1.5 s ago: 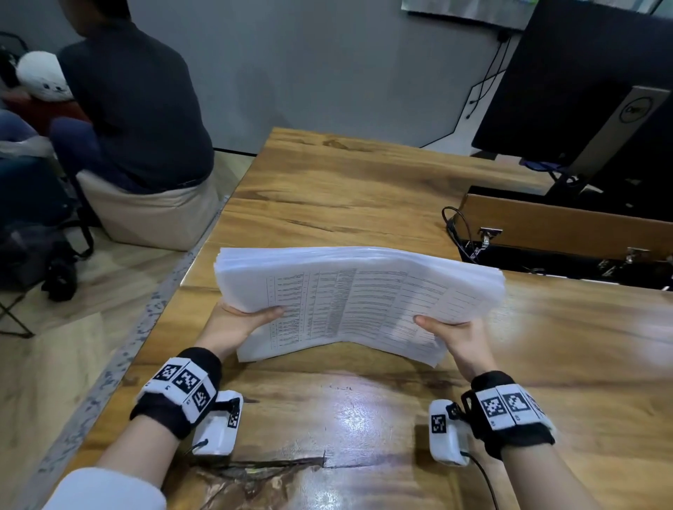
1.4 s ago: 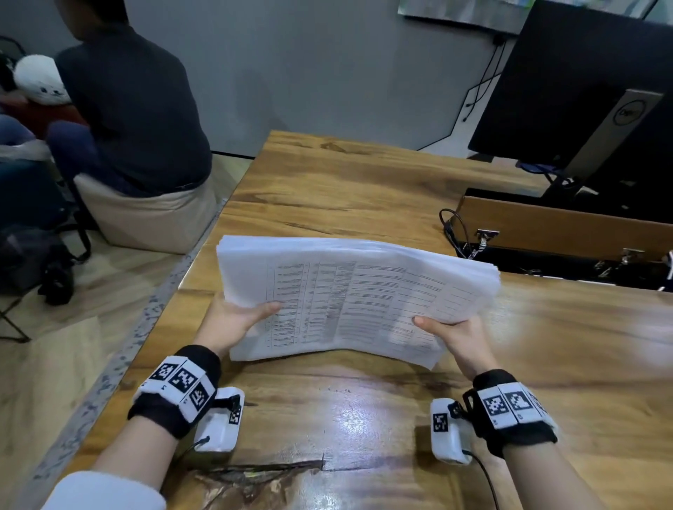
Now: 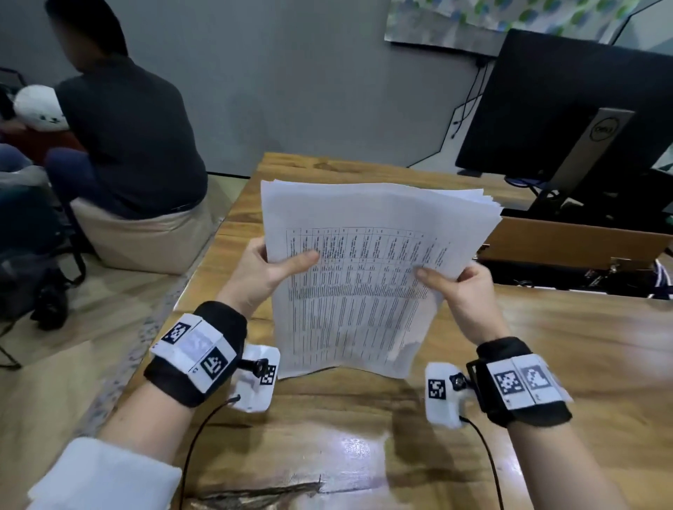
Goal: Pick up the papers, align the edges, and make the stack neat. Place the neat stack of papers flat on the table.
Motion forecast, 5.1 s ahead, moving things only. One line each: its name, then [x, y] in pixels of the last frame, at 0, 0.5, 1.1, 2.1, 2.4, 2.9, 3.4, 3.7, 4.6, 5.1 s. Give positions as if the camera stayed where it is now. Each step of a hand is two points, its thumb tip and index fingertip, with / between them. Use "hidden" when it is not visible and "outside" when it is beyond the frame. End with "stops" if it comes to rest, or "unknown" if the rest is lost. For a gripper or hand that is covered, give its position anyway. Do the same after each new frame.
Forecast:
stack of printed papers: [363, 280] [365, 281] [361, 289] [359, 282] [363, 274] [361, 293] [347, 260] [364, 263] [342, 320] [345, 317]
left hand: [324, 258]/[325, 241] [333, 257]/[318, 223] [319, 237]/[327, 187] [332, 255]/[305, 230] [322, 293]/[318, 272] [318, 344]/[316, 320] [316, 299]/[321, 282] [326, 327]/[330, 314] [312, 358]/[305, 361] [300, 352]/[300, 349]
right hand: [414, 276]/[418, 257] [410, 260]/[414, 233] [419, 240]/[428, 215] [398, 273]/[399, 245] [392, 294]/[394, 270] [380, 351]/[383, 325] [390, 316]/[390, 313] [401, 310]/[400, 307] [392, 349]/[392, 366] [396, 351]/[394, 357]

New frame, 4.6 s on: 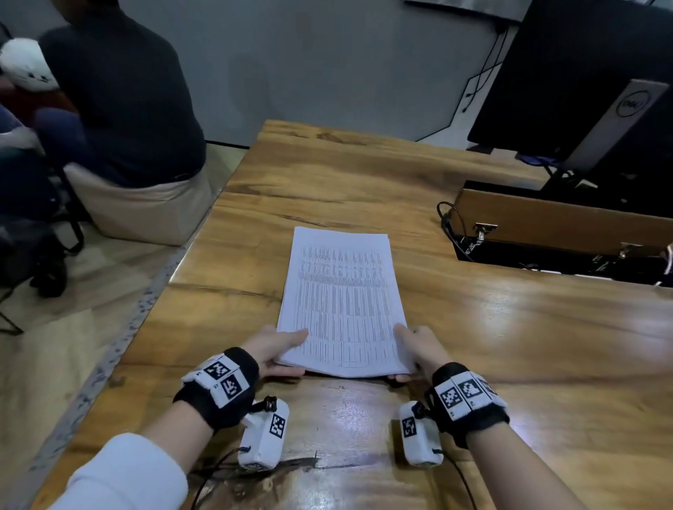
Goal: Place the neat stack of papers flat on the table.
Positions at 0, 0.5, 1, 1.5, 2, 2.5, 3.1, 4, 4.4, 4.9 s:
stack of printed papers: [343, 299] [346, 295] [382, 261] [401, 264] stops
left hand: [310, 336]/[304, 338] [298, 329]/[299, 326] [335, 286]/[328, 280] [357, 301]/[355, 293] [348, 304]/[352, 293] [346, 301]/[358, 301] [344, 297]/[353, 305] [348, 305]/[341, 307] [345, 300]/[354, 312] [343, 304]/[347, 313]
right hand: [392, 329]/[391, 346] [397, 331]/[394, 337] [434, 293]/[430, 295] [448, 293]/[446, 297] [442, 306]/[447, 303] [456, 302]/[452, 307] [465, 308]/[453, 309] [464, 314]/[460, 321] [464, 318]/[453, 325] [465, 318]/[455, 325]

